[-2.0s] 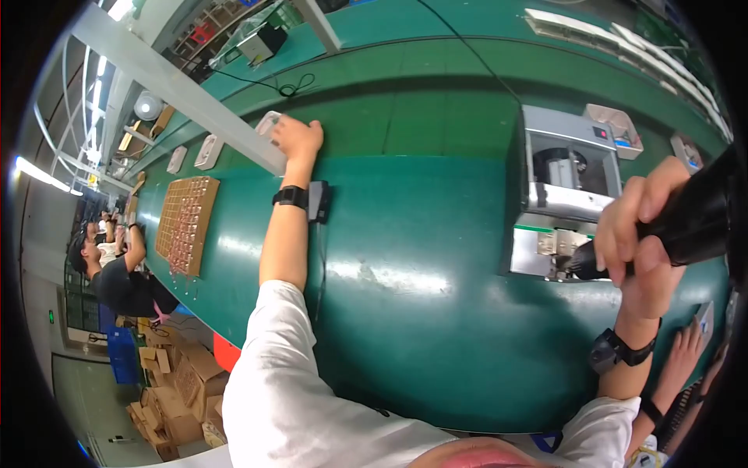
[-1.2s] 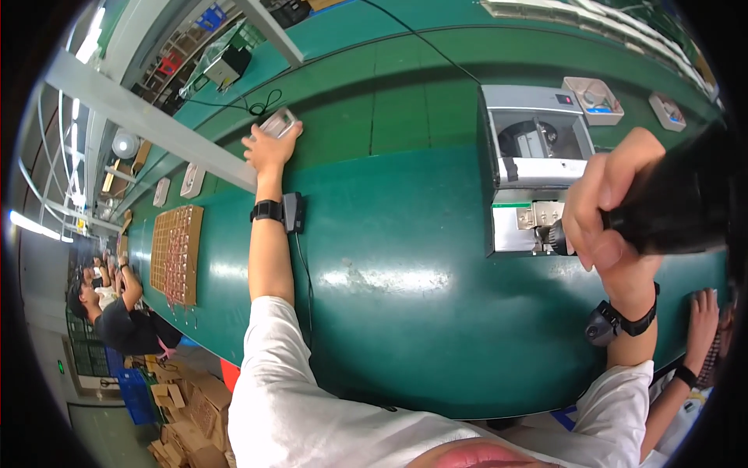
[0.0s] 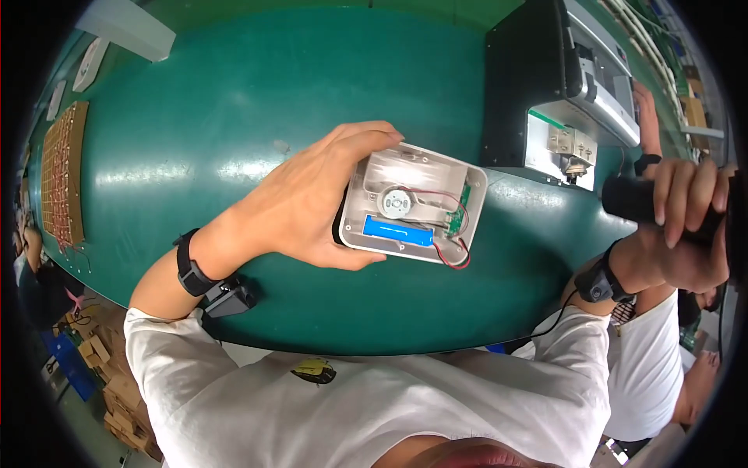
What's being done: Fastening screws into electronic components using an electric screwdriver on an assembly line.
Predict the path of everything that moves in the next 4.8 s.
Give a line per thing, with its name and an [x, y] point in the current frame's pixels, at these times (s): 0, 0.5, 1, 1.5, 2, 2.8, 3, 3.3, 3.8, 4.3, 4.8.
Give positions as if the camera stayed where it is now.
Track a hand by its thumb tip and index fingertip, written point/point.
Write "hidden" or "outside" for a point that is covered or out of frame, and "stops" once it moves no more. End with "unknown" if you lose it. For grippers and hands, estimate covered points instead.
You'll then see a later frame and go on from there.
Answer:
black electric screwdriver: [678, 208] [618, 220] [600, 210] [605, 213] [619, 187] [670, 222] [677, 228] [659, 222] [575, 317] [560, 314] [550, 312]
white housing with motor and battery: [413, 206] [419, 213] [419, 216] [418, 207] [416, 199] [414, 196] [413, 198] [416, 197] [426, 212] [432, 215] [434, 221]
left hand: [376, 248]/[397, 137] [383, 257]/[407, 138] [383, 259]/[408, 141] [379, 254]/[405, 138] [375, 248]/[406, 131] [373, 241]/[397, 133] [370, 244]/[395, 137] [374, 238]/[402, 136] [367, 244]/[410, 146] stops
right hand: [723, 247]/[718, 205] [650, 309]/[668, 238] [631, 300]/[651, 223] [634, 276]/[636, 202] [635, 198]/[620, 154] unknown

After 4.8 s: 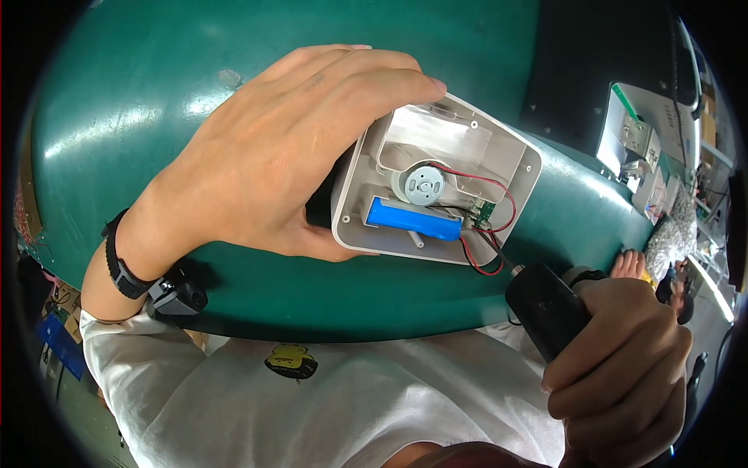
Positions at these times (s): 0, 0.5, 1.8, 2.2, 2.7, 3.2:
black electric screwdriver: [590, 363] [588, 367] hidden hidden hidden [703, 315]
white housing with motor and battery: [436, 179] [436, 167] [650, 196] stops
white housing with motor and battery: hidden hidden hidden [93, 118] [459, 158] [457, 201]
left hand: [353, 218]/[439, 92] [356, 217]/[415, 113] unknown

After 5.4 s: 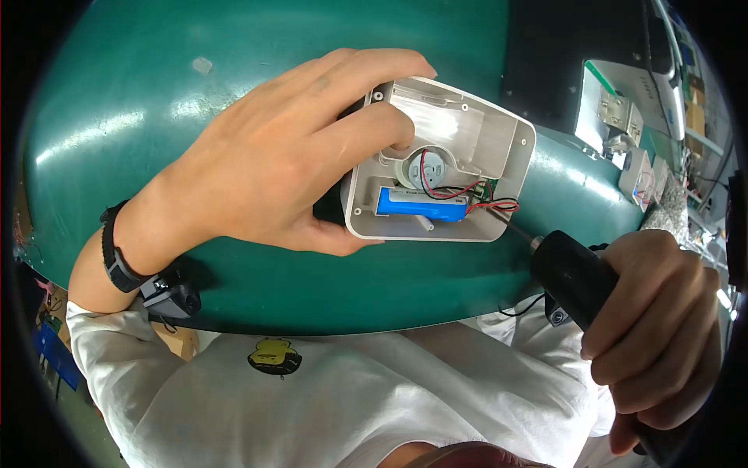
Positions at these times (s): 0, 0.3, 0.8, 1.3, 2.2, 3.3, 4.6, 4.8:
black electric screwdriver: [619, 328] [613, 321] [619, 318] [614, 319] [715, 296] hidden hidden hidden
white housing with motor and battery: [441, 161] [444, 169] [452, 161] [455, 162] [400, 98] [656, 194] stops
left hand: [357, 208]/[382, 141] [360, 212]/[386, 145] [360, 206]/[395, 144] [361, 205]/[400, 141] [329, 160]/[361, 76] unknown
right hand: [610, 438]/[639, 404] [597, 436]/[633, 401] [596, 441]/[640, 402] [588, 447]/[624, 413] unknown

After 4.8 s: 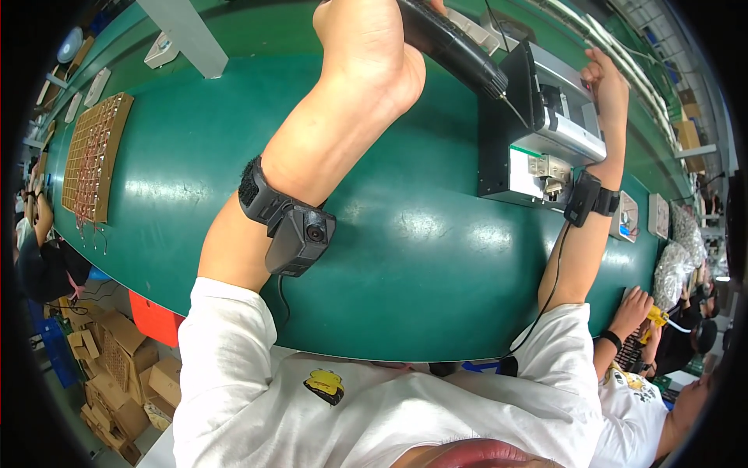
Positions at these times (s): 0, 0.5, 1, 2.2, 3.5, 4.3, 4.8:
black electric screwdriver: [423, 29] [420, 31] [419, 37] [378, 57] [454, 47] [646, 71] [690, 101]
left hand: outside outside outside [343, 5]/[358, 26] outside [444, 200]/[444, 188] [420, 220]/[425, 212]
right hand: [595, 46]/[582, 48] [597, 46]/[584, 50] [598, 46]/[585, 51] [596, 47]/[582, 50] [442, 70]/[431, 70] unknown

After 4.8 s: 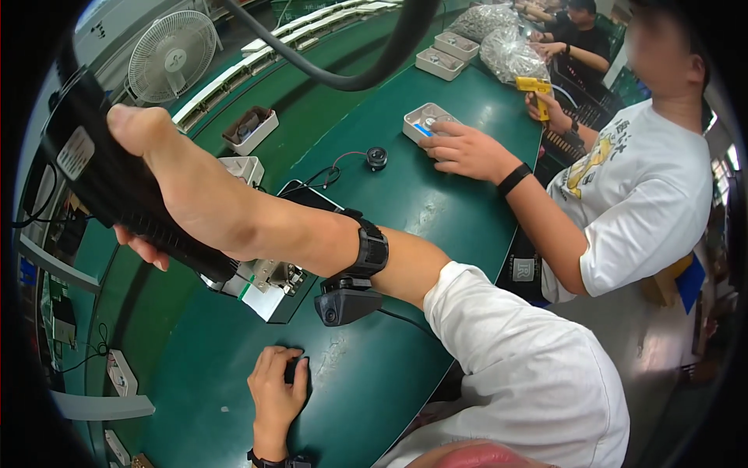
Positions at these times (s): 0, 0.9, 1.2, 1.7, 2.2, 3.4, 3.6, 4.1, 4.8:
black electric screwdriver: [134, 199] [255, 142] [259, 116] [328, 47] [316, 68] [210, 191] [216, 203] [245, 228] [250, 234]
black and silver screw feeder: [275, 252] [275, 252] [275, 252] [275, 252] [275, 252] [260, 246] [256, 259] stops
tiny metal screw: hidden hidden hidden hidden hidden [286, 373] [286, 373] [282, 362] [276, 344]
left hand: [302, 362]/[296, 358] [328, 352]/[315, 322] [327, 345]/[305, 309] [321, 343]/[301, 310] [296, 335]/[273, 311] [237, 269]/[193, 243] [235, 287]/[192, 260] [285, 353]/[261, 335] [284, 342]/[276, 344]
right hand: [129, 92]/[119, 221] outside/[142, 131] [187, 34]/[192, 72] outside outside/[240, 11] [163, 151]/[193, 199] [158, 158]/[186, 210] [169, 148]/[199, 227] [154, 172]/[182, 230]

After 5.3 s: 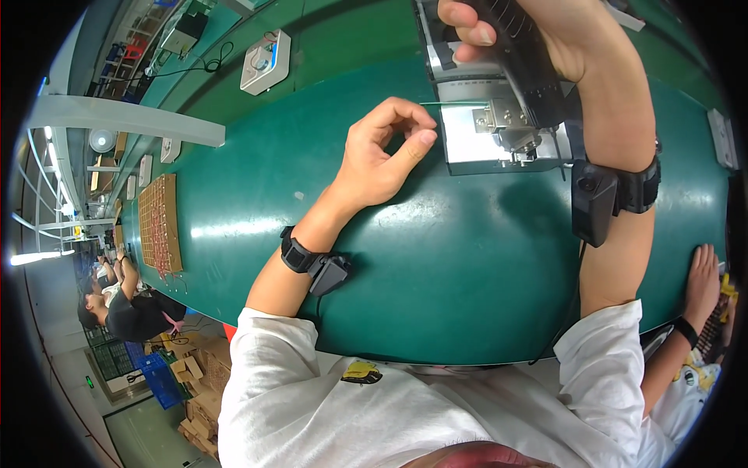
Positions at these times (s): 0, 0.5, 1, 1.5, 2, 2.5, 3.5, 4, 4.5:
black electric screwdriver: [514, 41] [510, 43] [469, 13] [334, 73] [349, 76] [604, 33] [599, 72] [603, 94] [601, 91]
white housing with motor and battery: [265, 62] [265, 62] [282, 79] [291, 88] [309, 137] [373, 199] stops
tiny metal screw: [421, 181] [423, 174] [381, 191] [364, 193] [359, 190] [441, 170] [435, 162] stops
left hand: [432, 139]/[425, 127] [418, 185]/[417, 167] [297, 49]/[253, 63] [303, 90]/[271, 87] [325, 167]/[292, 132] [412, 200]/[409, 151] [424, 179]/[410, 163] [426, 178]/[412, 163] [425, 175]/[415, 158]

